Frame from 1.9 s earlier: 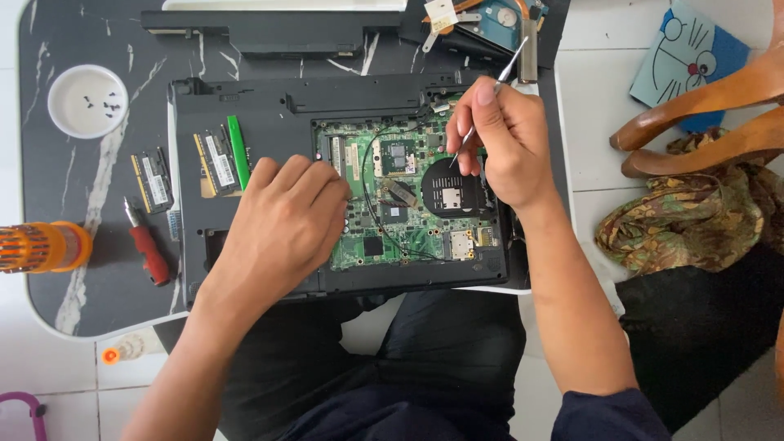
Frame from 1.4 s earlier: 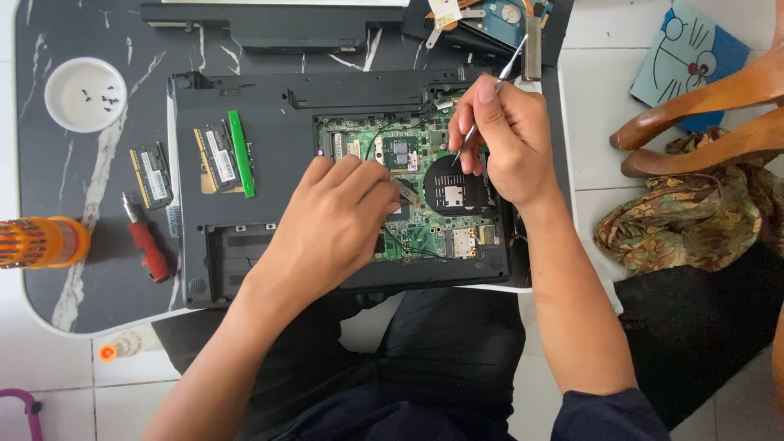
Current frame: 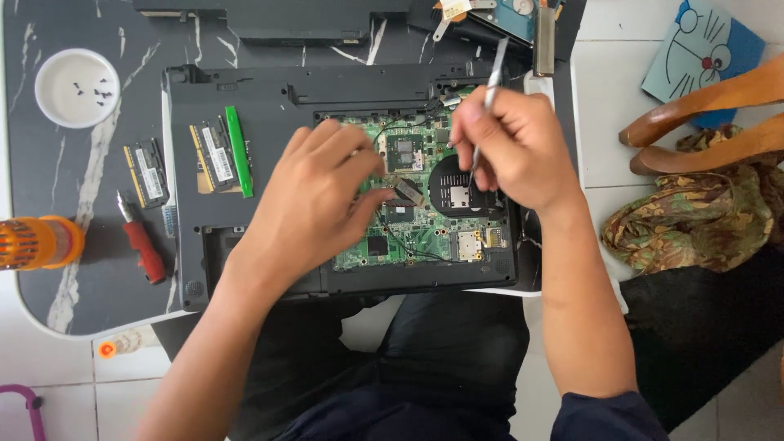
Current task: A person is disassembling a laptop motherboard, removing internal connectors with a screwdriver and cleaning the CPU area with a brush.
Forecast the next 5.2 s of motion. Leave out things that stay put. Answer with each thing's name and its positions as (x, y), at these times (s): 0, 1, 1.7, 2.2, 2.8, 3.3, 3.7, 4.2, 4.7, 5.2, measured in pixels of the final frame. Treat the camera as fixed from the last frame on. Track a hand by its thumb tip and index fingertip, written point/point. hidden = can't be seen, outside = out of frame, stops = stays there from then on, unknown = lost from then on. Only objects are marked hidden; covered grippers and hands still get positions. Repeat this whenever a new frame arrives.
thin metal pry tool: (488, 108) (471, 113) (471, 116) (464, 122) (439, 174) (432, 171) (431, 174) (426, 186) (425, 188) (422, 179)
left hand: (382, 193)/(381, 176) (398, 211)/(407, 207) (417, 217)/(414, 193) (393, 206)/(406, 196) (370, 206)/(371, 187) (353, 179)/(369, 161) (351, 177)/(369, 166) (355, 180)/(376, 171) (396, 211)/(393, 198) (405, 203)/(408, 197)
right hand: (462, 109)/(456, 141) (444, 126)/(444, 148) (447, 128)/(445, 149) (437, 153)/(438, 153) (426, 196)/(420, 183) (424, 200)/(415, 182) (418, 210)/(423, 191) (420, 208)/(426, 189) (421, 205)/(426, 192) (420, 200)/(423, 193)

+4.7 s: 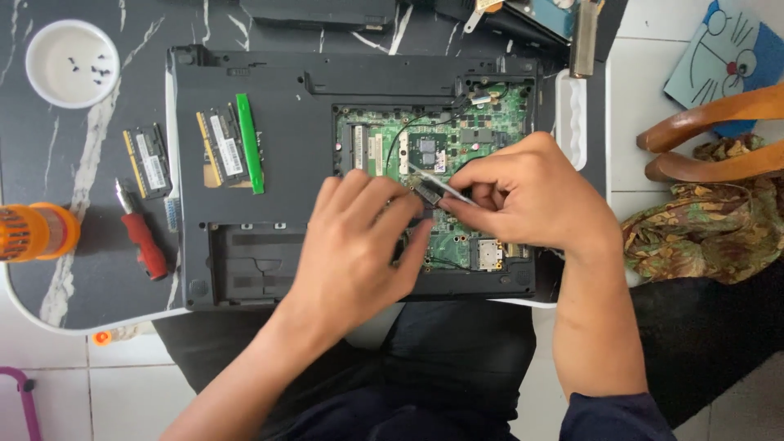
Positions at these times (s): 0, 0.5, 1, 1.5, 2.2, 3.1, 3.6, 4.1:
thin metal pry tool: (453, 192) (452, 183) (509, 118) (500, 128) (468, 181) (462, 186) stops
left hand: (424, 219)/(423, 205) (433, 210)/(439, 205) (421, 217)/(432, 211) (421, 215)/(427, 208) (383, 196)/(396, 183) (387, 195)/(399, 185) (405, 201)/(411, 182) (400, 191)/(406, 190)
right hand: (448, 210)/(454, 197) (448, 206)/(453, 199) (481, 132)/(480, 150) (463, 145)/(490, 135) (443, 211)/(438, 188) (441, 217)/(455, 211) (449, 215)/(452, 206) (452, 212)/(447, 201)

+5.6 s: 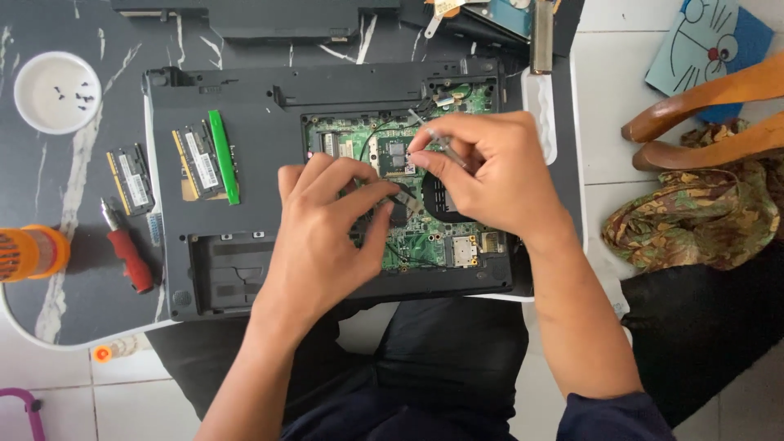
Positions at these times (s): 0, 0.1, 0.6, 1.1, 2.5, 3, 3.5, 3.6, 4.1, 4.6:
thin metal pry tool: (450, 149) (451, 147) (456, 151) (455, 161) (438, 181) stops
left hand: (383, 211)/(399, 194) (385, 211)/(393, 195) (423, 215)/(417, 204) (398, 186)/(404, 180) (383, 169)/(392, 175) (378, 167)/(387, 168) (374, 166)/(384, 169) (373, 166)/(383, 166) (363, 160)/(373, 161) (341, 155)/(347, 162)
right hand: (415, 160)/(417, 150) (422, 159)/(422, 149) (434, 160)/(431, 148) (430, 162)/(426, 149) (425, 204)/(415, 176) (421, 209)/(413, 174) (420, 210)/(412, 177) (418, 210)/(411, 177) (420, 209)/(413, 178) (419, 201)/(407, 172)

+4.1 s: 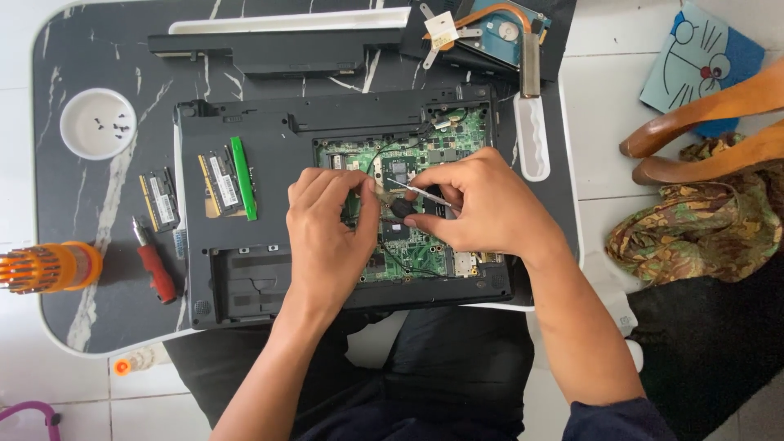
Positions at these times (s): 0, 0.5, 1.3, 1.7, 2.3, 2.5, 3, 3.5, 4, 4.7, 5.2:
thin metal pry tool: (431, 197) (432, 197) (429, 203) (470, 137) (467, 150) (463, 148) (446, 149) stops
left hand: (364, 180)/(373, 180) (344, 175)/(350, 182) (367, 195)/(378, 193) (401, 214)/(396, 206) (398, 209)/(398, 205) (403, 211)/(401, 205) (399, 220)/(402, 205) (400, 223)/(403, 198) (406, 218)/(407, 193) stops
right hand: (417, 223)/(410, 196) (416, 216)/(404, 190) (418, 224)/(403, 196) (463, 131)/(438, 176) (441, 166)/(456, 160) (441, 164)/(457, 154) (435, 165)/(465, 92) (433, 169)/(460, 109) (440, 159)/(458, 109) stops

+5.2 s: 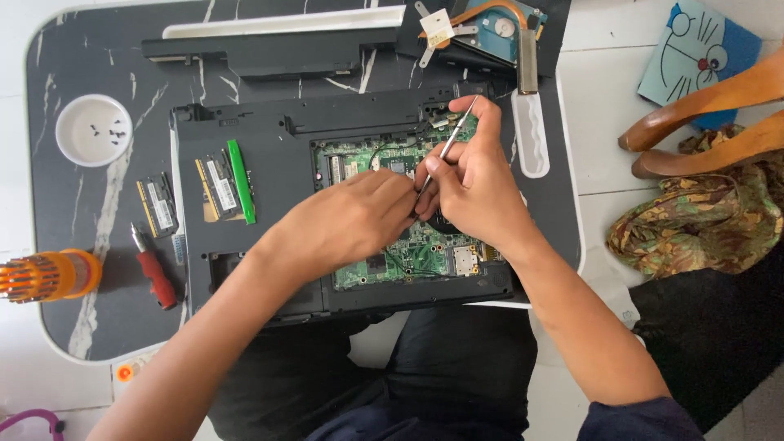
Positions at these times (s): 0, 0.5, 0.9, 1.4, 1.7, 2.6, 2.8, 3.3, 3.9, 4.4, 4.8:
thin metal pry tool: (447, 147) (434, 168) (424, 189) (414, 197) (414, 195) (402, 187) (402, 185) (421, 196) (413, 206) (402, 212) (400, 212)
left hand: (406, 210)/(406, 193) (377, 189)/(388, 182) (377, 187)/(382, 189) stops
right hand: (439, 156)/(453, 104) (418, 183)/(409, 177) (412, 214)/(390, 190) (409, 208)/(379, 178) (411, 207)/(377, 181) (416, 187)/(385, 179) (425, 184)/(389, 182) (419, 196)/(405, 191) (406, 214)/(414, 197) (411, 216)/(422, 199) (411, 216)/(420, 201)

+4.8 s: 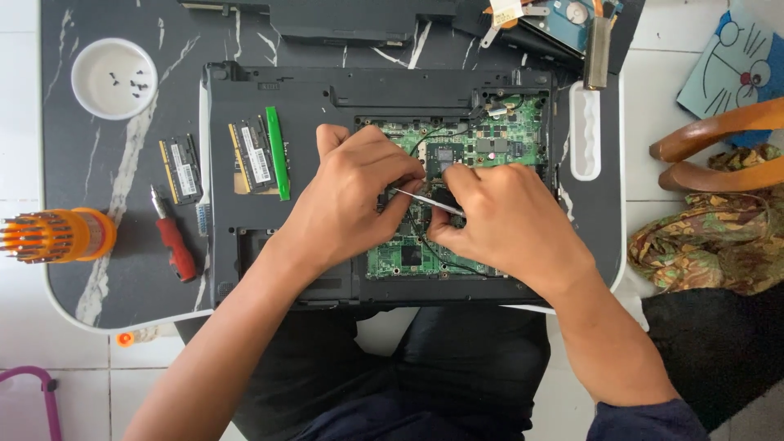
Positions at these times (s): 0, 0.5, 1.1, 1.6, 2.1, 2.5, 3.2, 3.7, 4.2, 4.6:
thin metal pry tool: (436, 203) (521, 155) (527, 142) (516, 149) (479, 187) (472, 193) (476, 202) (491, 188) (531, 142) (515, 137)
left hand: (417, 179)/(422, 179) (432, 202)/(440, 191) (445, 216)/(449, 189) (423, 197)/(444, 194) (423, 209)/(426, 202) (422, 210)/(430, 195) (413, 221)/(412, 216) (433, 217)/(407, 214) (430, 215)/(457, 187) (442, 211)/(458, 188)
right hand: (448, 209)/(460, 194) (491, 156)/(479, 177) (502, 145)/(484, 173) (488, 158)/(476, 178) (469, 207)/(462, 192) (470, 213)/(461, 196) (463, 225)/(468, 212) (471, 195)/(483, 214) (501, 148)/(509, 149) (480, 157)/(507, 134)

